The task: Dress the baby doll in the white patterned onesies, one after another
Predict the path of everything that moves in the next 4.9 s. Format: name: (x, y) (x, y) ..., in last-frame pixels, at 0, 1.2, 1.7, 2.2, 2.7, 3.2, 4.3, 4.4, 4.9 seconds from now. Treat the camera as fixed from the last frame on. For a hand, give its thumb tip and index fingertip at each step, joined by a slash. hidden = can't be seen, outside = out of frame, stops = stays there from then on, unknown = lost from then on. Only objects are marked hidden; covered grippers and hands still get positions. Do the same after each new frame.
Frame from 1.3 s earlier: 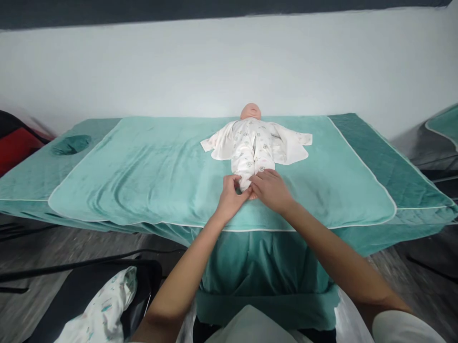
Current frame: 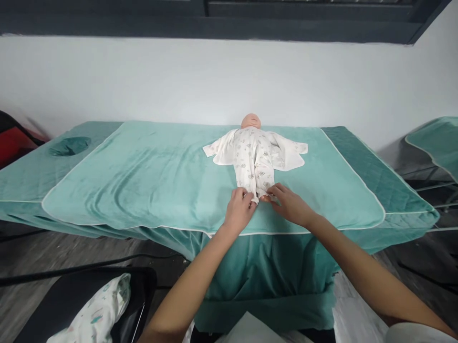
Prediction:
left hand: (252, 201)/(254, 198) (245, 186)/(248, 181) (235, 167)/(237, 164) (242, 163)/(242, 157) (242, 159)/(243, 157) (237, 159)/(237, 163) (236, 174)/(236, 178) (235, 172)/(236, 177) (228, 168)/(232, 167)
right hand: (271, 200)/(267, 196) (278, 194)/(279, 197) (266, 168)/(263, 166) (263, 167)/(262, 167) (259, 166)/(257, 163) (261, 164)/(259, 164) (275, 173)/(272, 178) (277, 174)/(272, 178) (275, 173)/(270, 173)

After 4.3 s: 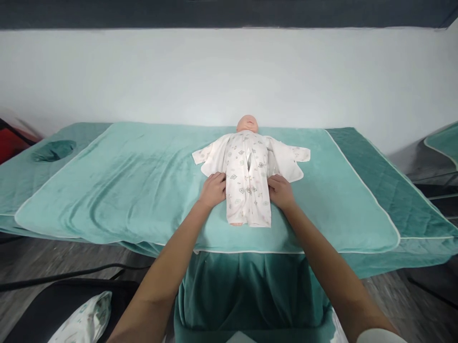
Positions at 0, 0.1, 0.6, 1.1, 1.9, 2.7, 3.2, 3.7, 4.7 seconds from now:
left hand: (227, 185)/(227, 189) (226, 183)/(227, 188) (219, 178)/(223, 176) (218, 177)/(223, 175) (217, 177)/(222, 176) (223, 180)/(224, 183) (219, 178)/(222, 180) (221, 176)/(222, 179) (207, 170)/(202, 168)
right hand: (271, 185)/(267, 191) (273, 186)/(267, 190) (269, 189)/(263, 189) (239, 225)/(240, 226) (239, 226)/(237, 228) (269, 184)/(268, 186) (270, 181)/(271, 185) (259, 174)/(258, 157) (292, 170)/(300, 169)

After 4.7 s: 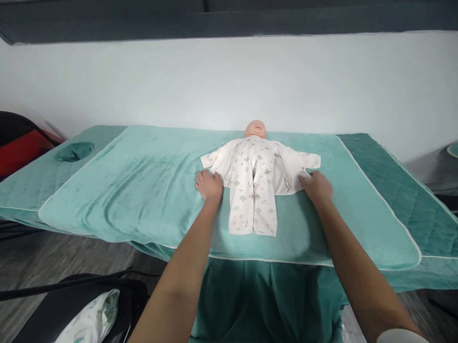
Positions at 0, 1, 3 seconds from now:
white patterned baby shirt: (279, 162) (269, 160) (264, 166)
right hand: (302, 177)/(309, 176) (266, 161)/(262, 161) unknown

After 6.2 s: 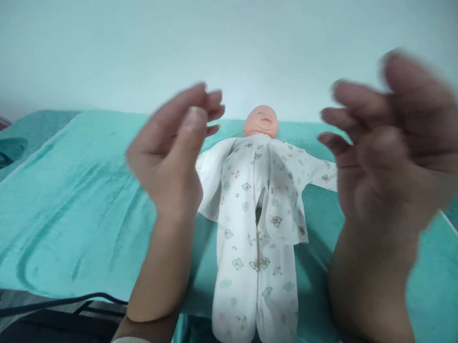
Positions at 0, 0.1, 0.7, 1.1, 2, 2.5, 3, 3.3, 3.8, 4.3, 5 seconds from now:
white patterned baby shirt: (273, 181) (273, 181) (270, 180) (265, 183) stops
left hand: (197, 108)/(199, 88) (221, 126)/(220, 118) (226, 149)/(217, 158) (274, 176)/(279, 172) (247, 145)/(251, 138) (259, 139)/(263, 136) (255, 136)/(258, 132) (257, 141)/(256, 142) (261, 137)/(260, 140) (266, 137)/(264, 141) (259, 146)/(266, 138)
right hand: (362, 123)/(388, 59) (307, 134)/(314, 105) (278, 150)/(274, 150) (277, 148)/(270, 148) (272, 147)/(264, 141) (270, 148)/(264, 143) (270, 148)/(266, 143) (270, 148)/(267, 140) (267, 150)/(266, 142) stops

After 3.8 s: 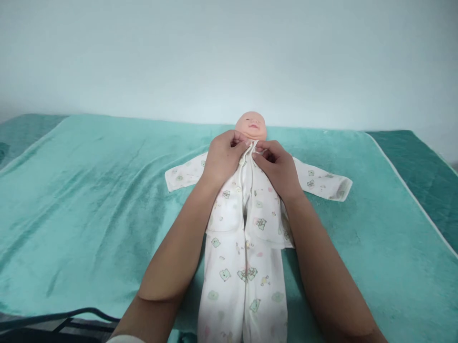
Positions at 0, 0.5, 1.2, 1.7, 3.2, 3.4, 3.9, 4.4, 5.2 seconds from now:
left hand: (249, 143)/(249, 146) (253, 143)/(252, 147) (248, 152)/(254, 144) (246, 150)/(253, 148) (241, 148)/(251, 146) (242, 147)/(250, 146) (238, 155)/(245, 152) (244, 169)/(242, 172) (249, 169)/(248, 169)
right hand: (255, 156)/(254, 148) (254, 158)/(253, 152) (254, 157)/(254, 149) (258, 153)/(256, 156) (254, 153)/(247, 155) (264, 147)/(255, 150) (244, 175)/(263, 178) (258, 170)/(265, 180) (254, 174)/(255, 169)

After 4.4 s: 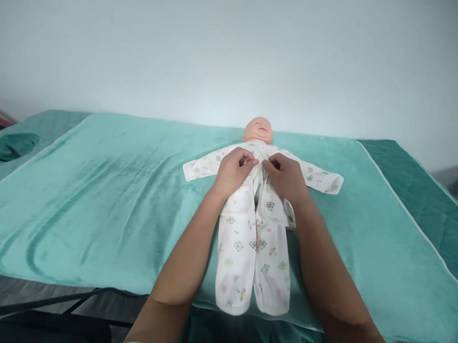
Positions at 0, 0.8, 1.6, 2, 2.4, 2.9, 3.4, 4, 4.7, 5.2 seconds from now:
left hand: (255, 161)/(253, 163) (260, 159)/(258, 160) (262, 165)/(260, 159) (258, 165)/(255, 164) (256, 185)/(251, 185) (265, 178)/(255, 180) (261, 181)/(257, 181) (260, 183)/(257, 183) (265, 182)/(255, 185) (255, 187)/(256, 185)
right hand: (266, 161)/(271, 170) (264, 163)/(263, 161) (255, 173)/(259, 164) (255, 178)/(259, 163) (259, 188)/(274, 196) (261, 177)/(270, 193) (257, 178)/(265, 197) (259, 170)/(264, 191) (258, 168)/(267, 189) (260, 166)/(265, 183)

